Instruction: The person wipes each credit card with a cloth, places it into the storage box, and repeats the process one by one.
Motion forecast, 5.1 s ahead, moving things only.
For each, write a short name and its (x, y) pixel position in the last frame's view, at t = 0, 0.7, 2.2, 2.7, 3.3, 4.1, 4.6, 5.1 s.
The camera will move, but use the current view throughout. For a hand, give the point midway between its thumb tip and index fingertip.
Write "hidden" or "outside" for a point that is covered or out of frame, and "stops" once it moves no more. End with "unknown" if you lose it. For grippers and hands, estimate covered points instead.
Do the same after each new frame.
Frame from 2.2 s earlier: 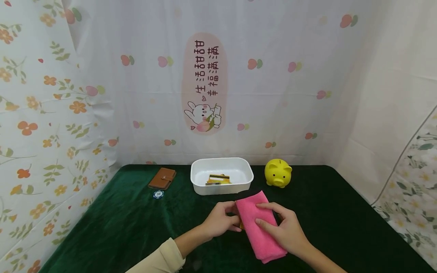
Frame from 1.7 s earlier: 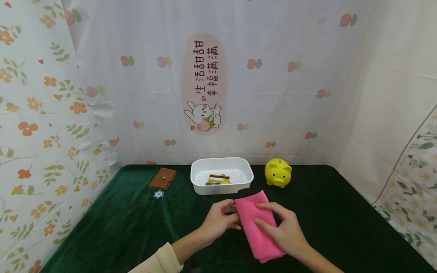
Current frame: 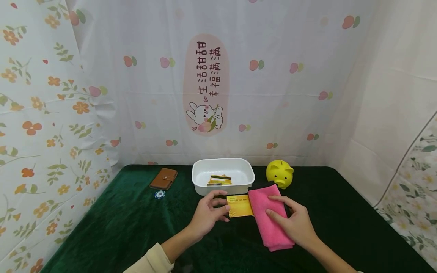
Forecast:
pink cloth: (271, 217) (272, 218) (262, 222) (251, 223) (253, 222) (259, 219) stops
yellow credit card: (240, 206) (240, 209) (235, 207) (234, 213) (233, 219) (235, 210) (233, 207) (227, 198)
left hand: (231, 202) (230, 205) (232, 207) (237, 214) (235, 213) (230, 209) (226, 205) (216, 196)
right hand: (271, 205) (272, 206) (261, 208) (250, 211) (252, 210) (258, 207) stops

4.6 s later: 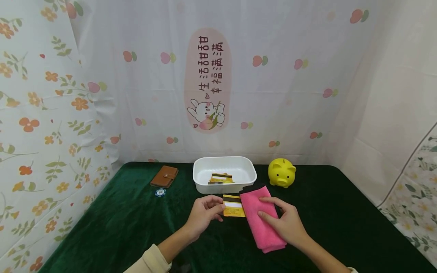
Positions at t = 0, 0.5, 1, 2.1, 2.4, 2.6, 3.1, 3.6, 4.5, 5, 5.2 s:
pink cloth: (263, 219) (263, 219) (263, 219) (265, 216) (268, 217) (270, 218) stops
yellow credit card: (235, 206) (228, 198) (219, 178) (209, 176) stops
left hand: (227, 205) (218, 195) (209, 182) (216, 184) (231, 195) (238, 199) (244, 206) stops
right hand: (262, 207) (262, 206) (261, 207) (265, 205) (267, 205) (269, 206) stops

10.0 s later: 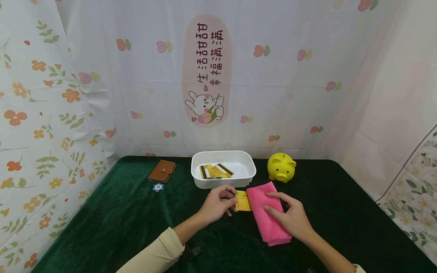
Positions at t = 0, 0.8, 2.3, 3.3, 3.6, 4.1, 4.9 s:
yellow credit card: (242, 201) (242, 202) (241, 204) (239, 210) (237, 203) (236, 199) (223, 189)
left hand: (240, 198) (240, 199) (238, 198) (240, 205) (237, 203) (231, 199) (215, 189)
right hand: (269, 201) (267, 202) (267, 201) (261, 204) (261, 202) stops

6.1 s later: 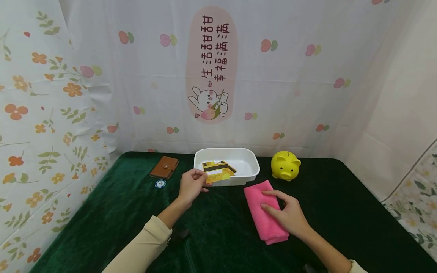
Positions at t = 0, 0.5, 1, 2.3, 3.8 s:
pink cloth: (266, 212) (265, 212) (264, 212) (267, 215) (266, 221)
left hand: (208, 174) (204, 170) (208, 169) (214, 183) (235, 190)
right hand: (265, 200) (264, 200) (263, 200) (266, 202) (255, 199)

